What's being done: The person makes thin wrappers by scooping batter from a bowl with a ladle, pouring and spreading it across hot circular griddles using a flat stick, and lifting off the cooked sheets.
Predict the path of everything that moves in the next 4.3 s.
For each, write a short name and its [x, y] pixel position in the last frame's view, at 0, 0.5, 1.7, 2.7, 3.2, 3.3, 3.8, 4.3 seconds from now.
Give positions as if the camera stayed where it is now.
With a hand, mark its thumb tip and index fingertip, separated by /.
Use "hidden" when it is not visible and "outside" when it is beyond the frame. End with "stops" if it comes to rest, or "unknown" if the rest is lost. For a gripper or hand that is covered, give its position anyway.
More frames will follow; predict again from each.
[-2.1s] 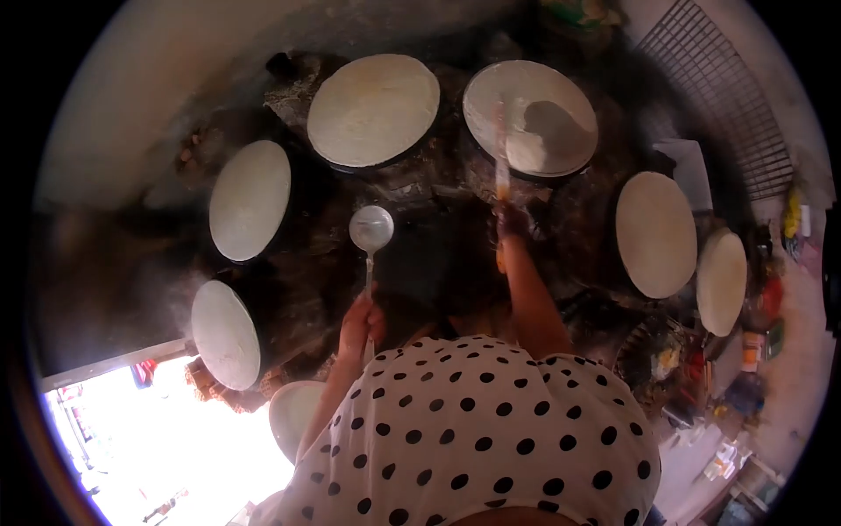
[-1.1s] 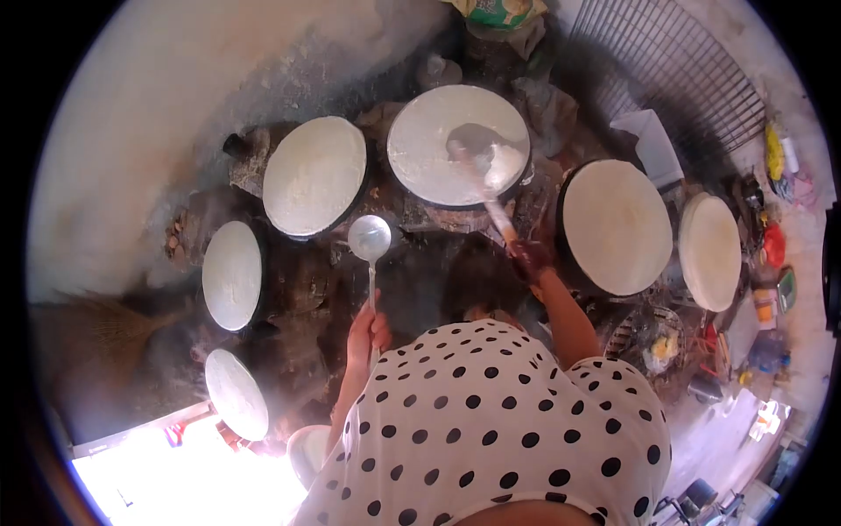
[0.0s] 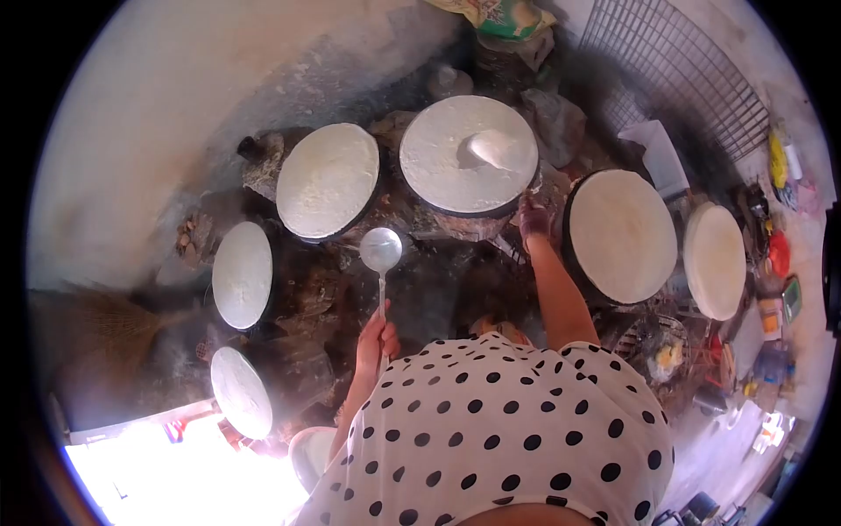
metal ladle: [381, 264] [400, 258] [468, 208] [558, 268] [617, 281] [634, 279] [658, 276] [483, 394]
flat wooden spreading stick: [524, 178] [517, 175] [496, 204] [691, 218] [796, 216] [812, 234] [732, 258] [598, 334]
thin round wrapper: [623, 235] [623, 235] [623, 235] [630, 227] [740, 234] [769, 248] [718, 260] [718, 260]
left hand: [381, 319]/[389, 304] [396, 305]/[404, 294] [466, 247]/[474, 237] [550, 326]/[550, 311] [603, 339]/[605, 322] [620, 334]/[622, 319] [652, 333]/[648, 317] [500, 447]/[498, 430]
right hand: [523, 194]/[522, 189] [525, 195]/[524, 196] [521, 219]/[520, 210] [684, 239]/[688, 245] [789, 248]/[790, 246] [807, 253]/[809, 251] [745, 300]/[747, 295] [616, 363]/[616, 355]

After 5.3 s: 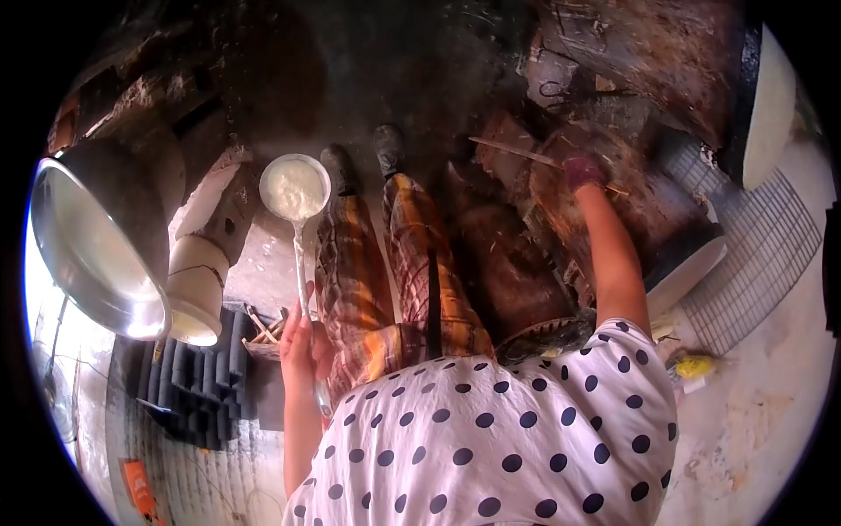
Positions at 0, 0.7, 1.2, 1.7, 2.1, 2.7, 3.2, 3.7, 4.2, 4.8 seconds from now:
metal ladle: [297, 214] [184, 499] [127, 418] [123, 435] hidden hidden outside [715, 431] [787, 423] hidden
flat wooden spreading stick: [519, 151] [303, 330] [136, 461] [145, 467] hidden hidden [647, 467] [681, 446] [710, 412] [740, 371]
left hand: [303, 318]/[308, 289] outside/[217, 517] [150, 433]/[147, 422] [136, 444]/[134, 437] unknown
right hand: [571, 166]/[569, 166] [382, 400]/[390, 385] [141, 478]/[146, 465] [169, 490]/[158, 471] unknown

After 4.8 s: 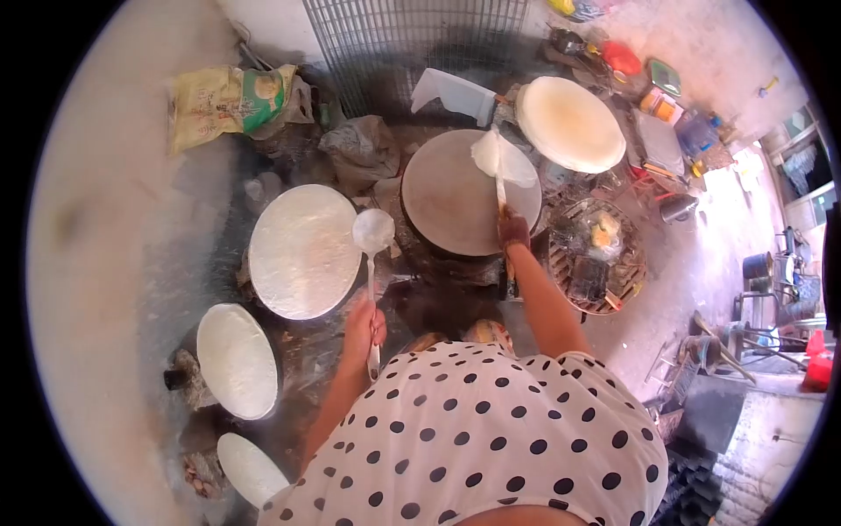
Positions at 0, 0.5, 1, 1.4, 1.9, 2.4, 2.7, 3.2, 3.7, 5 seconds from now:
metal ladle: [372, 247] [387, 264] [418, 272] [438, 274] [437, 281] [438, 289] [447, 303] [430, 345] [361, 417] [424, 362]
flat wooden spreading stick: [499, 181] [501, 169] [504, 164] [505, 163] [492, 180] [511, 186] [504, 202] [537, 242] [466, 277] [531, 232]
left hand: [371, 302]/[378, 289] [387, 325]/[396, 311] [421, 330]/[427, 314] [447, 334]/[449, 317] [448, 337]/[450, 322] [454, 344]/[455, 329] [468, 352]/[468, 339] [443, 392]/[445, 377] [375, 457]/[379, 443] [432, 410]/[435, 394]
right hand: [502, 212]/[504, 210] [512, 204]/[515, 200] [528, 198]/[527, 189] [536, 194]/[533, 184] [531, 205]/[527, 191] [540, 193]/[540, 189] [550, 209]/[537, 200] [581, 275]/[575, 261] [470, 327]/[471, 322] [550, 284]/[552, 278]

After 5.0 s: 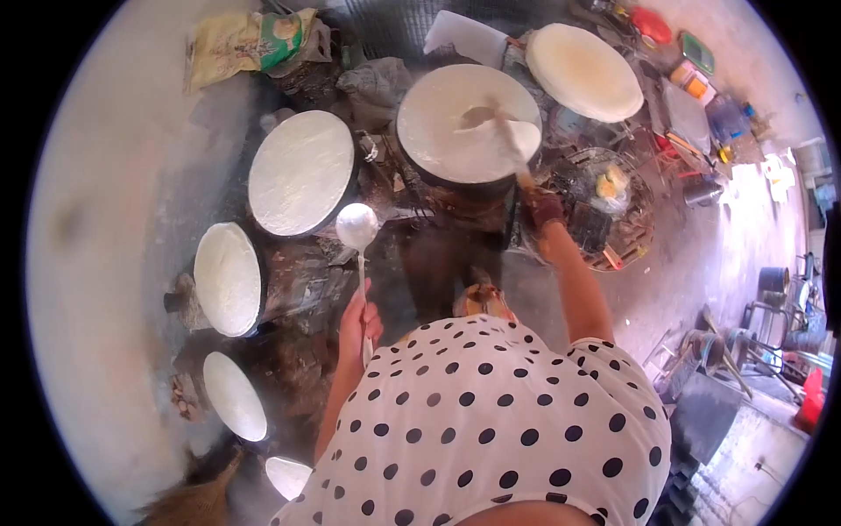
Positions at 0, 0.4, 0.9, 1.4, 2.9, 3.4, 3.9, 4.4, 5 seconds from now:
metal ladle: [359, 243] [399, 205] [404, 212] [430, 201] [263, 416] [201, 418] [197, 401] [184, 375] [205, 210]
flat wooden spreading stick: [511, 147] [534, 125] [498, 136] [532, 116] [423, 206] [187, 267] [162, 289] [213, 249] outside
thin round wrapper: [227, 279] [227, 279] [227, 279] [227, 279] [227, 279] [227, 279] [224, 300] [249, 288] [596, 82]
left hand: [359, 296]/[369, 282] [399, 259]/[408, 245] [399, 271]/[409, 258] [418, 249]/[427, 239] [277, 442]/[281, 430] [220, 443]/[219, 434] [207, 423]/[207, 414] [195, 400]/[196, 390] [204, 249]/[212, 234]
right hand: [529, 204]/[532, 199] [556, 169]/[555, 165] [517, 171]/[518, 156] [544, 156]/[543, 149] [418, 245]/[418, 228] [212, 270]/[216, 262] [177, 285]/[181, 274] [231, 278]/[236, 280] outside

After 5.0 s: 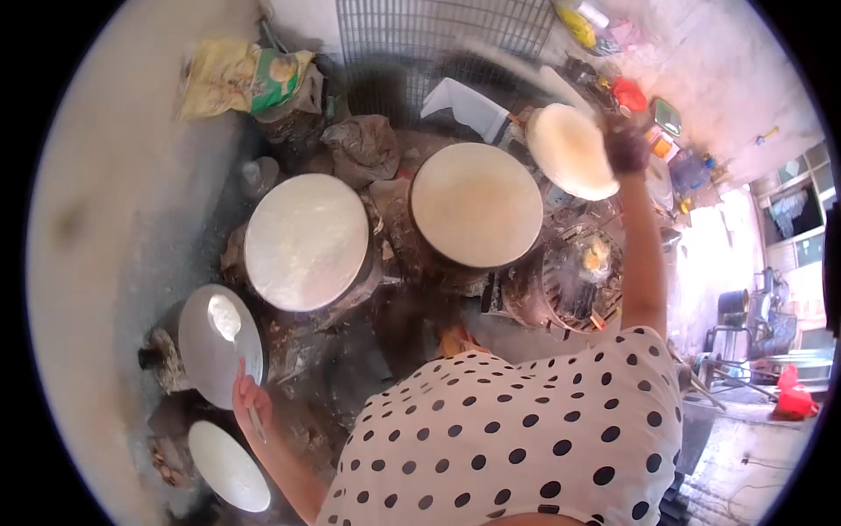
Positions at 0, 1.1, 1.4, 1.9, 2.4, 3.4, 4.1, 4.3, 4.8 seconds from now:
metal ladle: [230, 331] [166, 410] [177, 392] [137, 414] [182, 474] [215, 513] outside outside outside
flat wooden spreading stick: [545, 85] [200, 381] [203, 388] [190, 396] [195, 401] [188, 409] [216, 437] [214, 422] [200, 437]
left hand: [238, 379]/[242, 360] [178, 433]/[181, 432] [187, 410]/[191, 409] [165, 439]/[154, 430] [207, 500]/[204, 491] outside/[239, 524] outside outside outside
right hand: [609, 121]/[614, 122] [259, 395]/[244, 382] [239, 405]/[227, 394] [214, 417]/[215, 405] [215, 420]/[213, 410] [203, 414]/[203, 402] [236, 429]/[234, 417] [235, 418]/[236, 406] [207, 421]/[207, 413]

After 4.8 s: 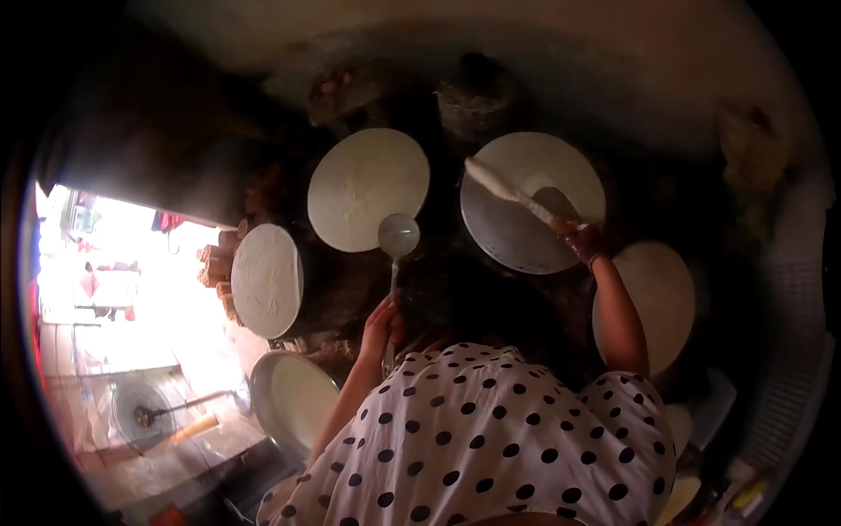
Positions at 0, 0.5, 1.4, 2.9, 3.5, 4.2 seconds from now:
metal ladle: [397, 251] [392, 240] [371, 319] [340, 330] [427, 326] [388, 339]
flat wooden spreading stick: [523, 200] [538, 199] [496, 254] [512, 297] [583, 253] [551, 284]
left hand: [391, 305]/[400, 291] [385, 292]/[394, 278] [361, 363]/[370, 350] [326, 372]/[338, 359] [401, 376]/[416, 362] [370, 387]/[383, 373]
right hand: [564, 233]/[566, 225] [579, 219]/[579, 212] [498, 307]/[500, 312] [491, 340]/[486, 344] [584, 313]/[585, 305] [546, 314]/[556, 305]

